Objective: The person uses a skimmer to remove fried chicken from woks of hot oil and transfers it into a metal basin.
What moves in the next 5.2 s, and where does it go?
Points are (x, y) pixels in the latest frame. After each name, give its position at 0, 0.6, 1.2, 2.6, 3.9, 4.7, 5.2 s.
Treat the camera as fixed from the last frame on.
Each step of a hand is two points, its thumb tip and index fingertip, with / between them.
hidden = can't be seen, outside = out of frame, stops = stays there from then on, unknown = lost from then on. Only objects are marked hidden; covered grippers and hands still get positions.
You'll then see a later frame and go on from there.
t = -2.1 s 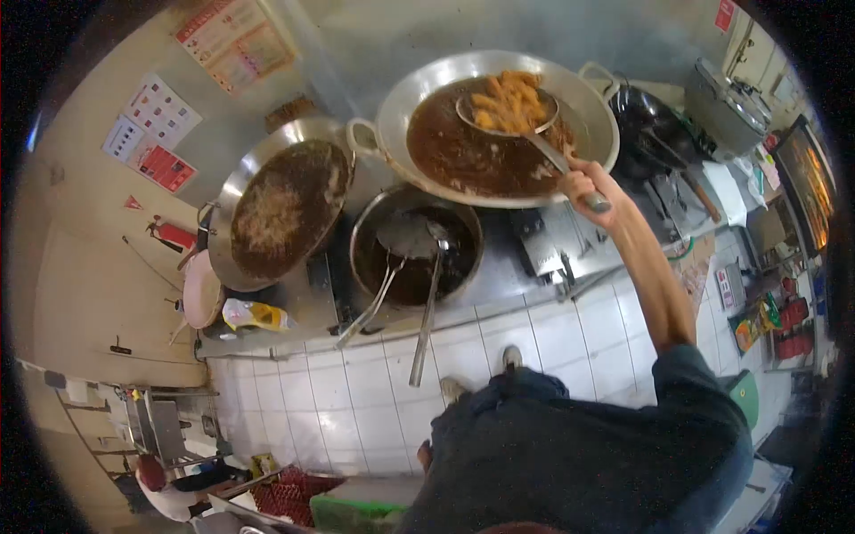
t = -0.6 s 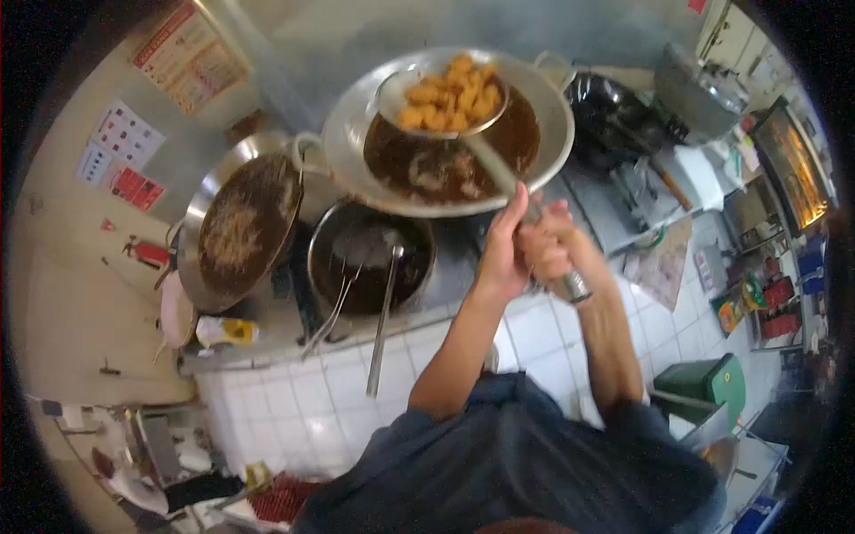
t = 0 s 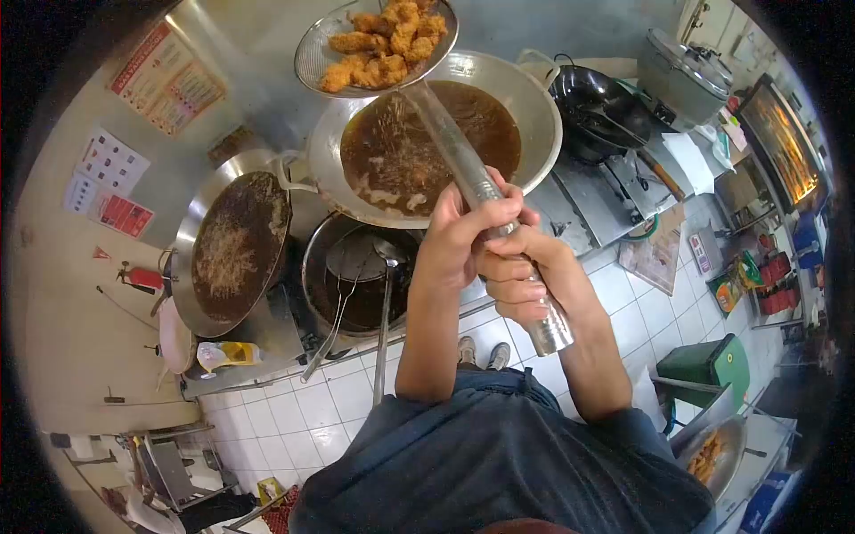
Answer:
long-handled metal mesh skimmer: (418, 92) (440, 121) (432, 103) (572, 203) (598, 209) (617, 177) (650, 273)
batch of golden fried chicken pieces: (383, 45) (419, 68) (400, 61) (583, 138) (606, 166) (626, 132) (680, 239)
left hand: (514, 203)/(503, 185) (497, 207)/(497, 193) (505, 202)/(499, 188) (538, 269)/(545, 234) (566, 253)/(569, 232) (589, 246)/(589, 208) (688, 234)/(671, 195)
right hand: (498, 243)/(512, 253) (475, 254)/(486, 243) (486, 233)/(494, 248) (551, 307)/(571, 318) (586, 270)/(604, 277) (609, 237)/(620, 239) (630, 299)/(635, 305)

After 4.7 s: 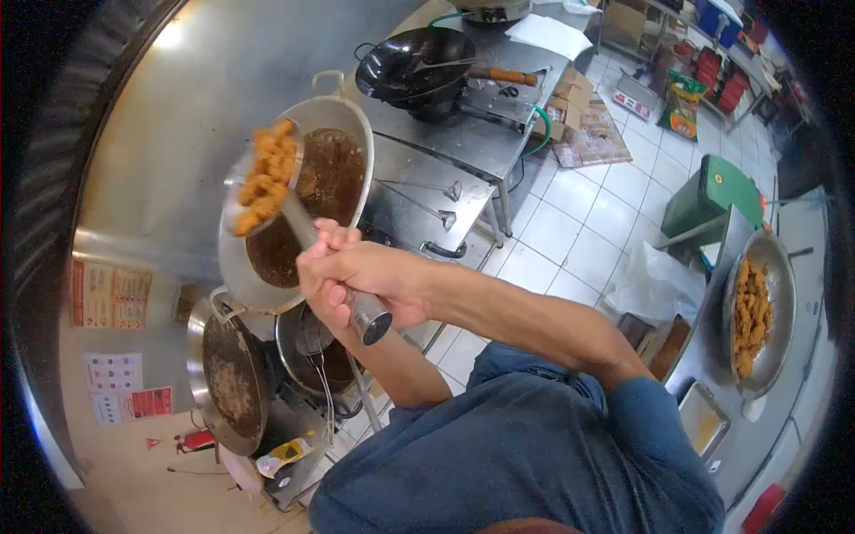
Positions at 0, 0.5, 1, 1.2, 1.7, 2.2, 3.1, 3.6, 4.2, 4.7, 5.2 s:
long-handled metal mesh skimmer: (293, 210) (393, 246) (755, 337) (780, 363) (798, 376) (791, 390) (345, 183) (299, 204) (251, 282) (215, 265) (229, 318)
batch of golden fried chicken pieces: (267, 175) (406, 184) (790, 295) (805, 326) (803, 352) hidden hidden hidden hidden hidden hidden
small portion of fried chicken: (276, 251) (276, 251) (276, 251) (276, 251) (276, 251) (276, 251) (276, 251) (276, 251) (257, 250) (229, 220) (248, 245)
left hand: (321, 274)/(318, 236) (370, 194)/(352, 165) (716, 402)/(715, 371) (739, 442)/(743, 415) (765, 426)/(760, 422) (736, 425)/(733, 414) (458, 418)/(456, 418) (446, 418)/(448, 420) (456, 420)/(459, 422) (415, 497)/(419, 501) (268, 364)/(294, 348)
right hand: (304, 269)/(309, 265) (373, 293)/(383, 294) (712, 441)/(711, 419) (726, 465)/(730, 439) (747, 422)/(761, 417) (741, 424)/(743, 422) (475, 274)/(476, 269) (358, 198)/(367, 205) (301, 260)/(291, 285) (256, 237)/(248, 264) (264, 324)/(260, 330)

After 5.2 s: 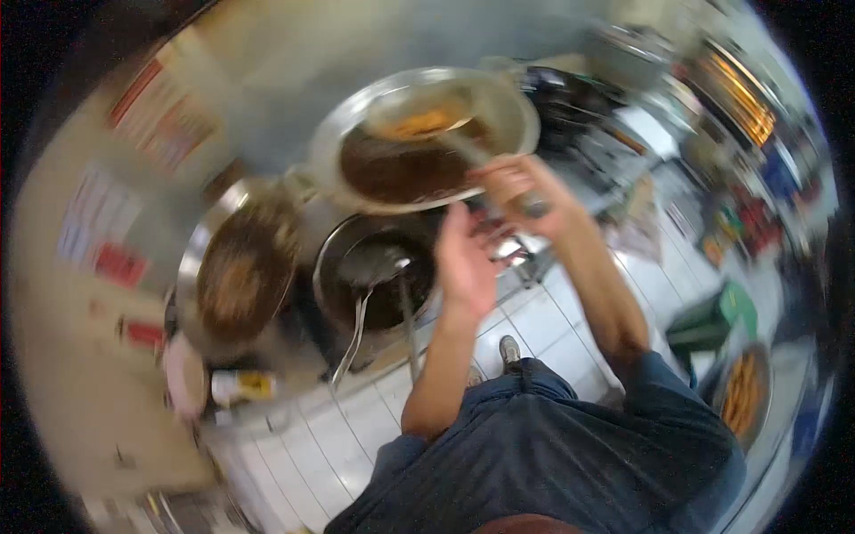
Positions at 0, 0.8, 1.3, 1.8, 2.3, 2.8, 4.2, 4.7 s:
long-handled metal mesh skimmer: (450, 139) (431, 93) (428, 87) (443, 102) (474, 111) (573, 203) (748, 467) (717, 395)
small portion of fried chicken: (422, 124) (387, 74) (384, 58) (403, 74) (419, 75) (462, 122) hidden hidden
left hand: (454, 210)/(487, 212) (475, 153)/(474, 164) (477, 158)/(473, 162) (479, 160)/(479, 172) (469, 167)/(482, 170) (554, 189)/(563, 195) (546, 431)/(537, 424) (462, 457)/(456, 461)
right hand: (492, 167)/(480, 170) (463, 197)/(484, 204) (462, 201)/(478, 206) (466, 204)/(481, 211) (472, 196)/(497, 209) (575, 240)/(578, 249) (712, 502)/(711, 502) (681, 496)/(682, 477)

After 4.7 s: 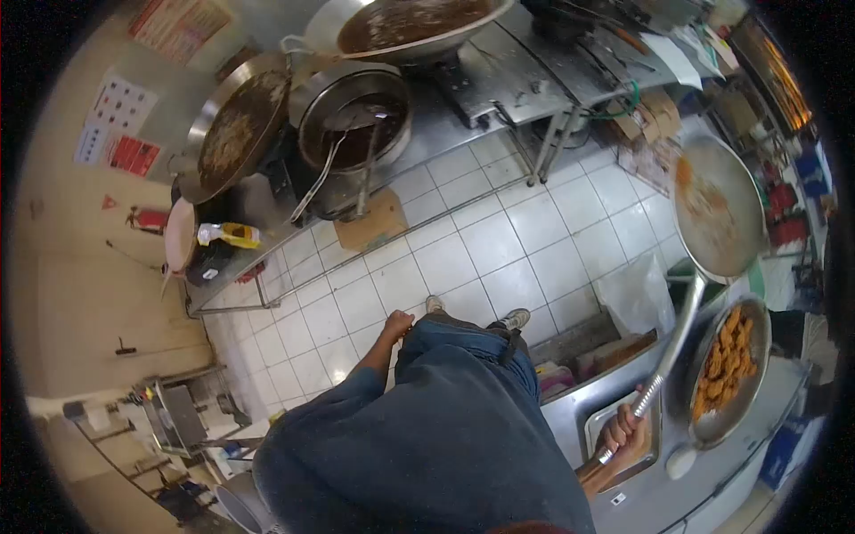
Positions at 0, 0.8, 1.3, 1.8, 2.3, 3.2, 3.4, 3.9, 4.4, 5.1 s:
long-handled metal mesh skimmer: (697, 286) (364, 136) (357, 126) (288, 104) (198, 146) (172, 175) (183, 156) (186, 149) (171, 162) (146, 158)
batch of golden fried chicken pieces: (232, 135) (232, 135) (232, 135) (232, 135) (232, 135) (211, 130) (222, 115) (229, 113) (223, 115) (197, 114)
left hand: (415, 317)/(410, 322) (371, 374)/(374, 375) (391, 386)/(390, 387) (379, 384)/(378, 383) (290, 351)/(294, 352) (290, 352)/(296, 353) (299, 355)/(306, 357) (312, 354)/(318, 356) (238, 318)/(240, 316) (169, 162)/(175, 165)
right hand: (639, 416)/(644, 389) (433, 223)/(438, 202) (440, 212)/(443, 188) (356, 213)/(378, 187) (215, 162)/(227, 161) (186, 176)/(185, 184) (199, 158)/(198, 166) (201, 145)/(201, 155) (186, 168)/(186, 170) (163, 186)/(167, 185)

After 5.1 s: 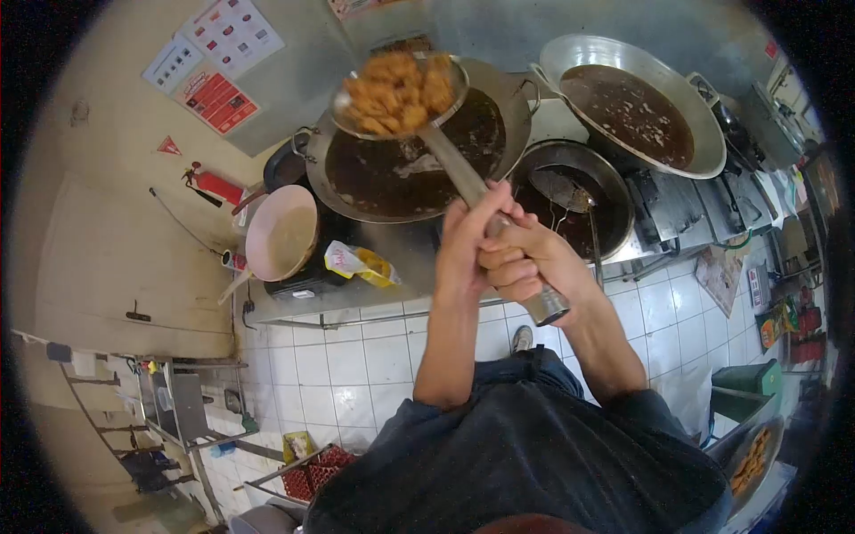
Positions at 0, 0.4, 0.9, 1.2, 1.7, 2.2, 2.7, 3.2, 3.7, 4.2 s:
long-handled metal mesh skimmer: (432, 136) (485, 110) (484, 98) (574, 60) (702, 94) (752, 142) (757, 145) (766, 127) (756, 132) (761, 147)
batch of golden fried chicken pieces: (398, 93) (413, 85) (406, 72) (431, 18) (552, 17) (683, 87) (703, 96) (711, 72) (705, 88) (727, 99)
left hand: (501, 188)/(503, 197) (537, 180)/(522, 166) (525, 186)/(507, 157) (596, 158)/(571, 126) (694, 154)/(675, 128) (768, 200)/(759, 192) (767, 197)/(757, 184) (759, 153)/(757, 152) (756, 147)/(752, 143) (744, 182)/(742, 174)
right hand: (495, 233)/(508, 240) (533, 218)/(541, 212) (519, 205)/(541, 211) (611, 197)/(625, 197) (730, 173)/(741, 177) (768, 211)/(766, 207) (769, 208)/(769, 209) (779, 164)/(780, 166) (767, 157)/(767, 158) (767, 195)/(769, 198)

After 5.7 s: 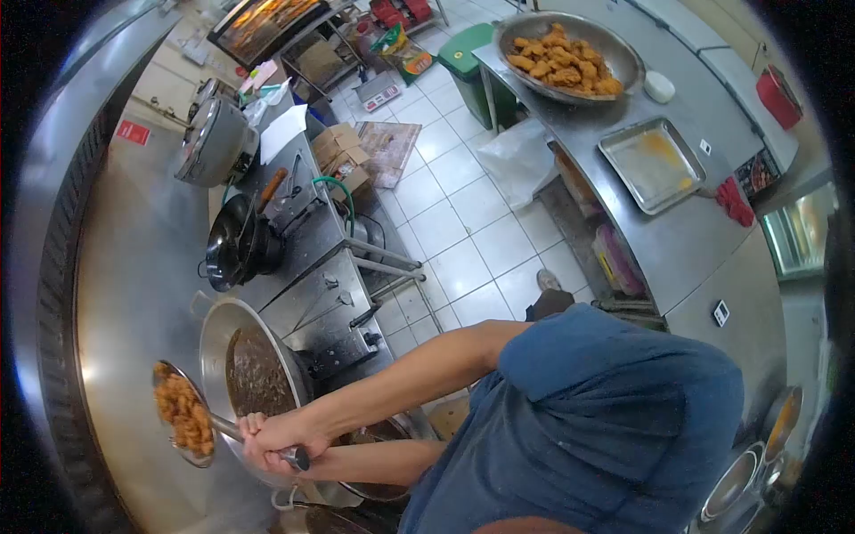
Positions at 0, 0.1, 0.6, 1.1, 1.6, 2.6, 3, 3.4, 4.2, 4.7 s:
long-handled metal mesh skimmer: (218, 423) (242, 416) (374, 152) (596, 32) (630, 41) (608, 27) (579, 163) outside outside outside
batch of golden fried chicken pieces: (182, 413) (209, 398) (311, 135) (567, 5) (606, 41) hidden hidden hidden hidden hidden
left hand: (228, 445)/(220, 427) (232, 435)/(225, 418) (448, 199)/(428, 196) (641, 91)/(630, 85) (671, 102)/(663, 104) (536, 394)/(536, 395) (578, 454)/(577, 453) (582, 482)/(583, 477) (605, 471)/(606, 467) (589, 511)/(590, 505)
right hand: (257, 461)/(261, 454) (262, 453)/(264, 446) (487, 167)/(485, 170) (639, 117)/(629, 105) (651, 122)/(658, 107) (646, 102)/(647, 86) (599, 228)/(587, 217) (455, 523)/(440, 519) outside outside

